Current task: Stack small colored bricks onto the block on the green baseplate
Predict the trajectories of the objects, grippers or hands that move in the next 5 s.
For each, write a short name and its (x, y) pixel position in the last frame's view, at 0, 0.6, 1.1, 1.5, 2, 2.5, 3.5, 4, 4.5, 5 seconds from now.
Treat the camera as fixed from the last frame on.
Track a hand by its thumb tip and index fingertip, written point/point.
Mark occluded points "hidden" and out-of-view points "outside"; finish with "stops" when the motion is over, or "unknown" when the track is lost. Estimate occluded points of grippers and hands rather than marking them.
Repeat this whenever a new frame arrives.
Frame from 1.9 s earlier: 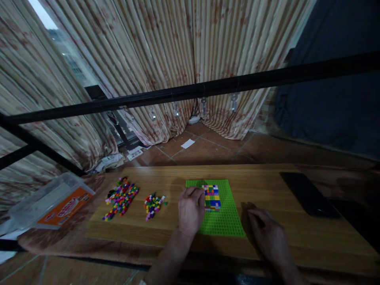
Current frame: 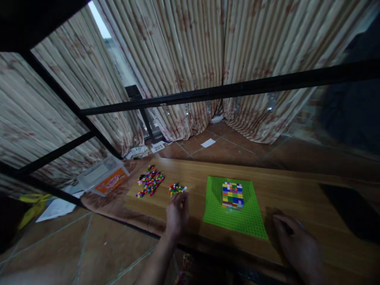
small pink brick: hidden hidden hidden (204, 196) (224, 187) (225, 186) (224, 185) (224, 185) hidden hidden
left hand: (185, 198)/(190, 196) (170, 208)/(171, 202) (171, 204)/(173, 203) (204, 196)/(204, 197) (223, 189)/(226, 189) (224, 188)/(228, 187) (224, 186)/(223, 183) (224, 186)/(222, 183) (195, 195)/(194, 194) (170, 205)/(170, 202)

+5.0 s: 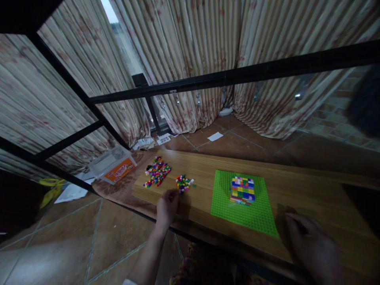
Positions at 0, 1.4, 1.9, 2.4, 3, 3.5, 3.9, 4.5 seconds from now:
left hand: (177, 196)/(177, 192) (232, 181)/(232, 182) (235, 180)/(235, 181) (238, 180)/(233, 178) (232, 178)/(230, 179) (191, 192)/(191, 193) (180, 195)/(182, 192) (188, 192)/(189, 191)

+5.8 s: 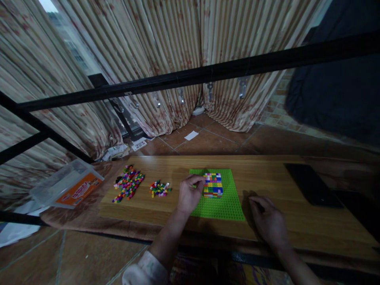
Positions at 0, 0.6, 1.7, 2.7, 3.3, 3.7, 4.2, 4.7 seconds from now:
small green brick: hidden hidden hidden (188, 191) (203, 181) (208, 177) stops
left hand: (204, 182)/(208, 182) (206, 181)/(206, 181) (165, 196)/(167, 192) (190, 192)/(193, 191) (201, 183)/(204, 182) (207, 179)/(209, 179) (207, 180)/(210, 181) (208, 179)/(206, 179)

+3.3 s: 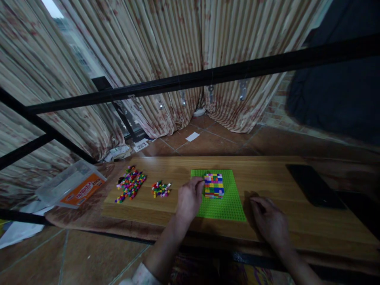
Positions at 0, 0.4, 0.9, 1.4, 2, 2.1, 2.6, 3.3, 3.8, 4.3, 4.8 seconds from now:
small white brick: hidden hidden hidden hidden hidden hidden hidden hidden hidden (196, 188) (207, 178)
left hand: (203, 184)/(206, 183) (208, 180)/(211, 180) (208, 180)/(211, 181) (209, 180)/(207, 179) (206, 179)/(203, 179) (198, 180)/(197, 182) (163, 201)/(164, 199) (162, 197)/(164, 195) (162, 194)/(164, 195) (198, 189)/(195, 190) (208, 183)/(208, 176)

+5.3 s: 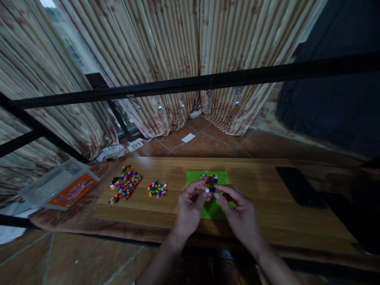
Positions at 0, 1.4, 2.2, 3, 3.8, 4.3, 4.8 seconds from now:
small white brick: (207, 191) (207, 181) (207, 182) hidden hidden hidden hidden
small pale brick: hidden hidden hidden hidden (188, 199) (213, 181) (208, 181)
left hand: (211, 193)/(208, 185) (174, 201)/(176, 198) (165, 191)/(155, 181) (176, 206)/(174, 188) (174, 202)/(175, 192) stops
right hand: (218, 197)/(214, 189) (208, 182)/(208, 184) (209, 182)/(211, 180) (177, 198)/(172, 196) (189, 202)/(186, 200) (216, 185)/(211, 184) (209, 183)/(208, 185)

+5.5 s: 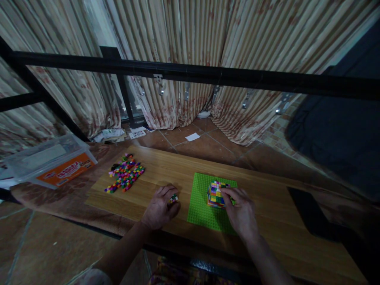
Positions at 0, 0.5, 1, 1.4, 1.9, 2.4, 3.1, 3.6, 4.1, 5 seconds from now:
small white brick: hidden hidden hidden hidden hidden hidden (229, 195) (223, 190) (222, 191) (221, 186)
right hand: (223, 193)/(218, 192) (224, 196)/(219, 190) (221, 200)/(218, 191) (225, 197)/(223, 188) (185, 208)/(181, 203) (179, 201)/(174, 203) (231, 197)/(226, 195) (226, 191)/(221, 192) (225, 190)/(222, 193) (222, 186)/(222, 187)

